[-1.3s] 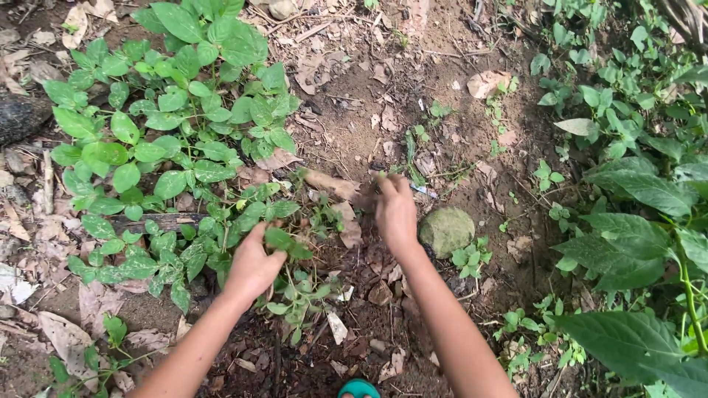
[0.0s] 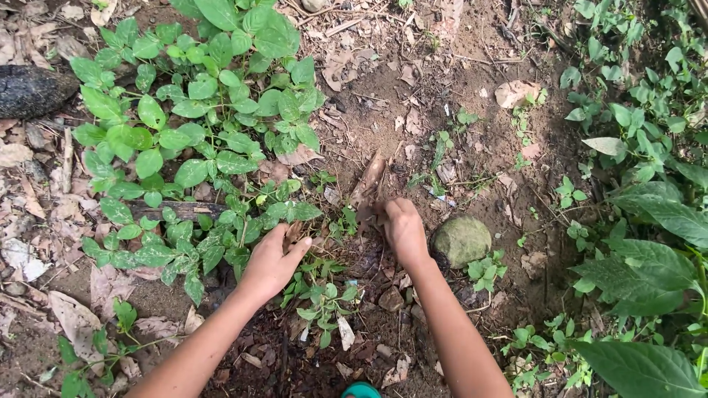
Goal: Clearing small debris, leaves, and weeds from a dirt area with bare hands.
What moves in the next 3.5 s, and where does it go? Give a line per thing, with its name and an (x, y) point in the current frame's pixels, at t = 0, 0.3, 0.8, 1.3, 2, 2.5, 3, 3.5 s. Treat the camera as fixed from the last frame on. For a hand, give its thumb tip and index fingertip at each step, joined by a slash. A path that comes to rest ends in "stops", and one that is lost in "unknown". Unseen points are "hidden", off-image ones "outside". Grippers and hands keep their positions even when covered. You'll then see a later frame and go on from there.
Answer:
short piece of wood: (368, 179) (368, 179) (349, 211) hidden hidden hidden hidden hidden
bunch of leafy weeds and dry debris: (322, 294) (322, 294) (315, 297) (325, 323) stops
small green weed sprig: (428, 178) (428, 178) (428, 178) (428, 178) (424, 182) (468, 195) hidden hidden
left hand: (308, 239)/(290, 229) (306, 236)/(285, 224) (301, 234)/(284, 227) (324, 272)/(303, 240) (352, 227)/(339, 201) (351, 231)/(338, 211) (337, 227)/(328, 208) (338, 224)/(321, 210)
right hand: (388, 215)/(383, 207) (370, 240)/(366, 244) (351, 259)/(339, 260) (372, 237)/(367, 231) (429, 191)/(436, 180) (467, 201)/(464, 199) (443, 202)/(438, 187) (398, 223)/(395, 226)

